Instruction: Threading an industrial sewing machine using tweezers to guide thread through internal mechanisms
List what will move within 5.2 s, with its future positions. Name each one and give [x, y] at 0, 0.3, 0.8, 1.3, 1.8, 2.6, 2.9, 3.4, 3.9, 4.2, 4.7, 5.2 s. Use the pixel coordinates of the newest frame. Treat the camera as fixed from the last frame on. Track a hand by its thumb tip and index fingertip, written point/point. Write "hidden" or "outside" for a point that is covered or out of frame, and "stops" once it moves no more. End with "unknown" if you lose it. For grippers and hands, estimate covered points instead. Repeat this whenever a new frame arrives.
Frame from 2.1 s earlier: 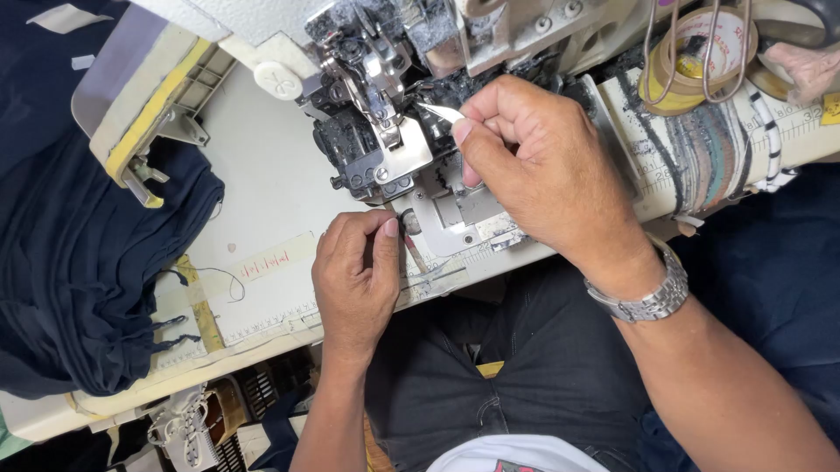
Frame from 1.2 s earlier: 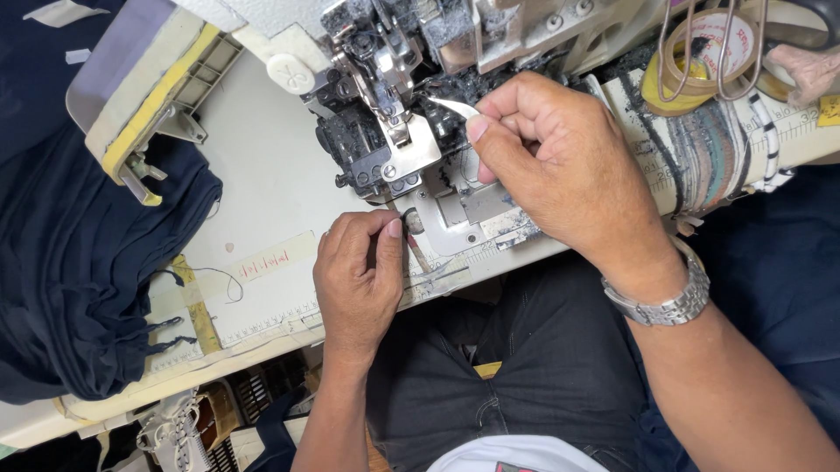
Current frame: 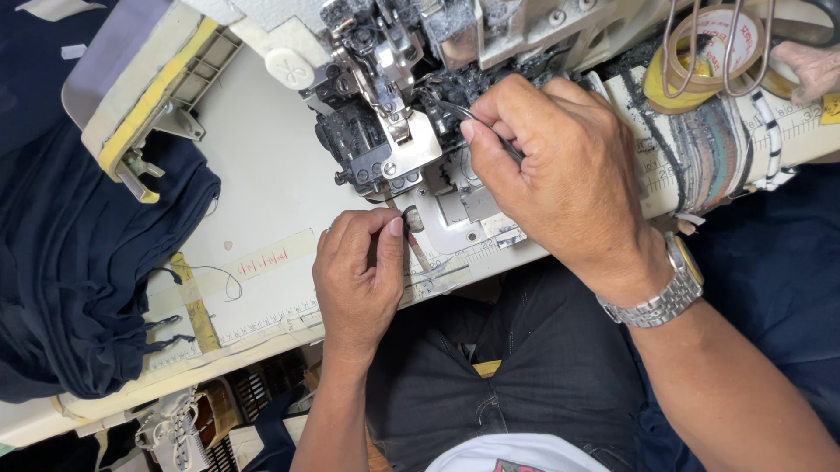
curved metal tweezers: [478, 122] [475, 121] [470, 112] [496, 97] [491, 92] [476, 77] [495, 82] [508, 94] [484, 84] [474, 78] [490, 70] [477, 73]
right hand: [475, 126]/[488, 133] [471, 129]/[486, 129] [466, 121]/[482, 127] [501, 125]/[498, 110] [497, 106]/[499, 123] [479, 87]/[483, 94] [509, 100]/[505, 110] [517, 104]/[514, 122] [493, 94]/[492, 98] [477, 86]/[484, 90] [499, 78]/[512, 97] [480, 79]/[498, 104]

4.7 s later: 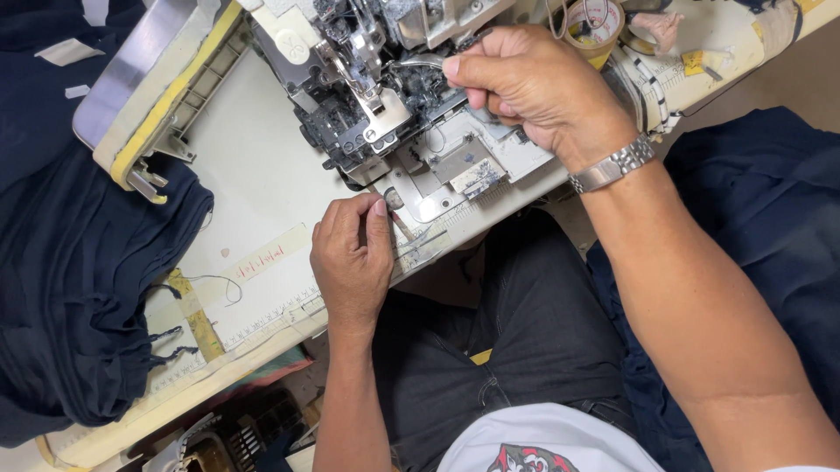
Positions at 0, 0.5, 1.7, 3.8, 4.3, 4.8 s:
curved metal tweezers: [436, 62] [426, 62] [522, 78] hidden hidden hidden
left hand: [376, 203]/[382, 208] [377, 202]/[383, 207] [370, 205]/[371, 198] [350, 194]/[364, 198] [352, 194]/[365, 196] [362, 199]/[373, 204]
right hand: [444, 67]/[456, 80] [430, 67]/[446, 84] [512, 100]/[523, 112] unknown

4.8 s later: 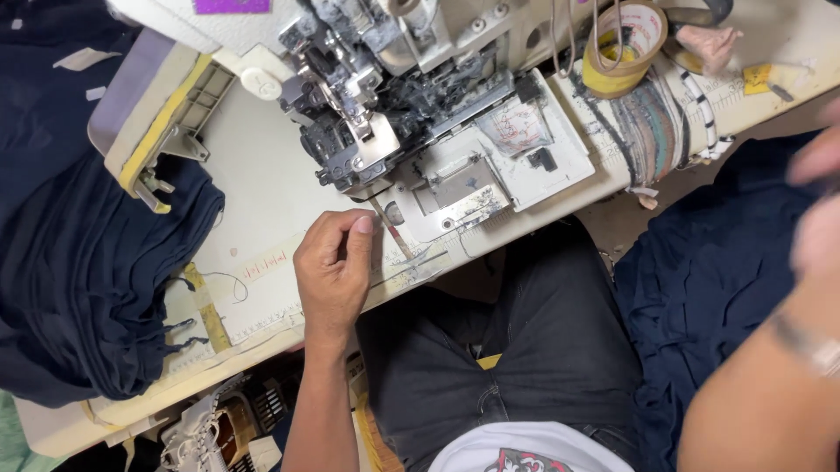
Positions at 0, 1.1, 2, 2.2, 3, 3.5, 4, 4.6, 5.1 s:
curved metal tweezers: hidden [483, 90] [424, 76] [462, 80] [237, 238] [323, 126] [343, 116] [292, 127] [326, 280]
left hand: [363, 215]/[375, 219] [359, 220]/[371, 219] [347, 223]/[357, 224] [347, 222]/[357, 221] [238, 274]/[291, 255] [340, 113]/[281, 175] [348, 102]/[321, 160] [288, 129]/[283, 173] [297, 311]/[319, 300]

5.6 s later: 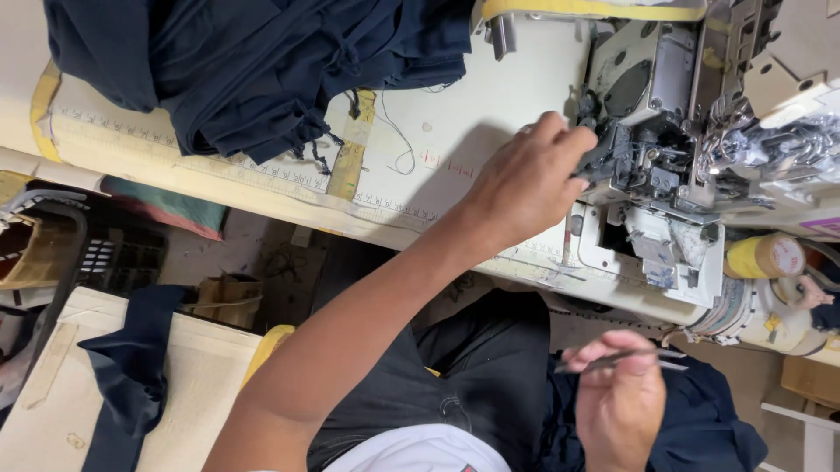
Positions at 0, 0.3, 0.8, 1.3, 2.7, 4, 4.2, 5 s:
curved metal tweezers: [622, 361] [571, 406] [550, 372] [540, 376] [735, 345] [690, 245] stops
left hand: [582, 170]/[584, 154] [596, 159]/[614, 160] [602, 125]/[595, 142] [622, 73]/[630, 80] [579, 203]/[609, 218] [622, 141]/[621, 138] [629, 134]/[622, 136] [630, 127]/[623, 133]
right hand: [639, 360]/[611, 340] [579, 399]/[556, 383] [545, 375]/[524, 362] [532, 381]/[512, 369] [710, 355]/[713, 313] outside outside [710, 108]/[691, 109]

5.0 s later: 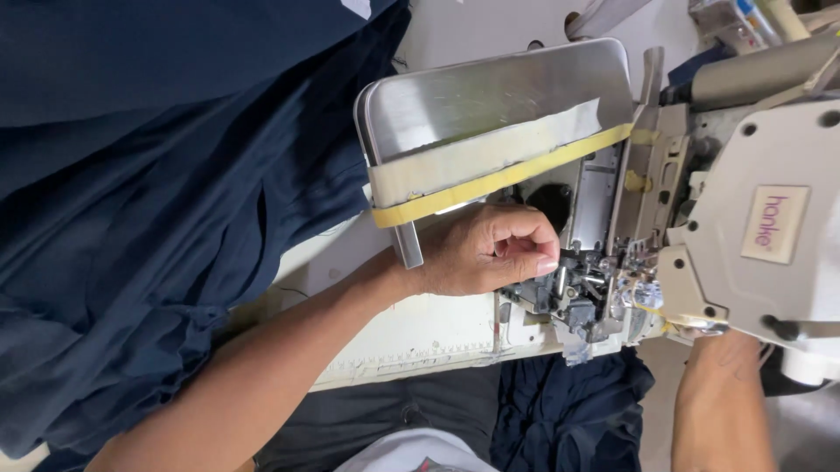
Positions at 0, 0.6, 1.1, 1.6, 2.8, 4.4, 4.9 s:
left hand: [555, 271]/[548, 267] [533, 274]/[534, 267] [547, 303]/[543, 303] [552, 328]/[547, 334] [568, 350]/[565, 354] [571, 296]/[567, 293] [561, 296]/[551, 292]
right hand: [635, 121]/[616, 116] [760, 218]/[756, 202] outside unknown

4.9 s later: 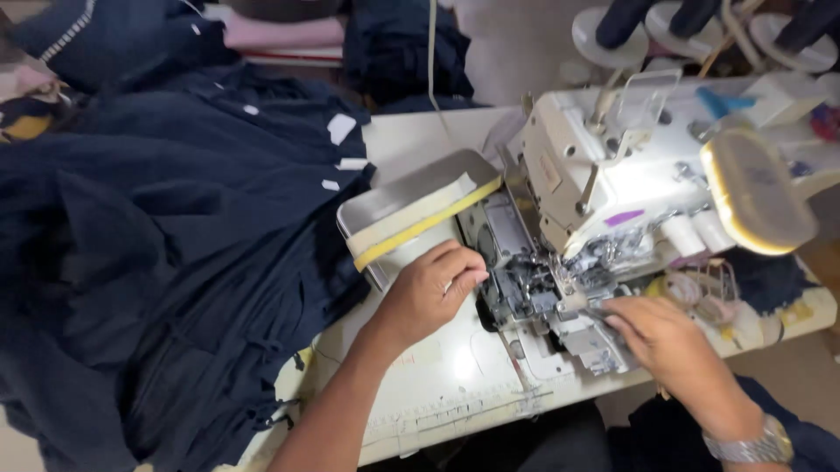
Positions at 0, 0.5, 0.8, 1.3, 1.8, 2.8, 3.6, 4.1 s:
curved metal tweezers: [598, 313] [599, 302] [646, 316] [634, 429] [514, 227] [471, 221] [472, 225] [477, 226]
dark sewing thread: hidden hidden hidden [488, 264] [504, 271] hidden hidden hidden
left hand: [483, 271]/[479, 274] [488, 272]/[484, 274] [486, 268]/[483, 274] [474, 260]/[475, 266] [483, 266]/[484, 281] [491, 266]/[498, 271] [490, 268]/[497, 264] [496, 266]/[493, 269]
right hand: [617, 328]/[605, 307] [605, 315]/[594, 297] [650, 338]/[640, 292] [654, 457]/[635, 427] [517, 248]/[525, 242] [497, 244]/[511, 234] [494, 251]/[501, 233] [501, 253]/[509, 241]

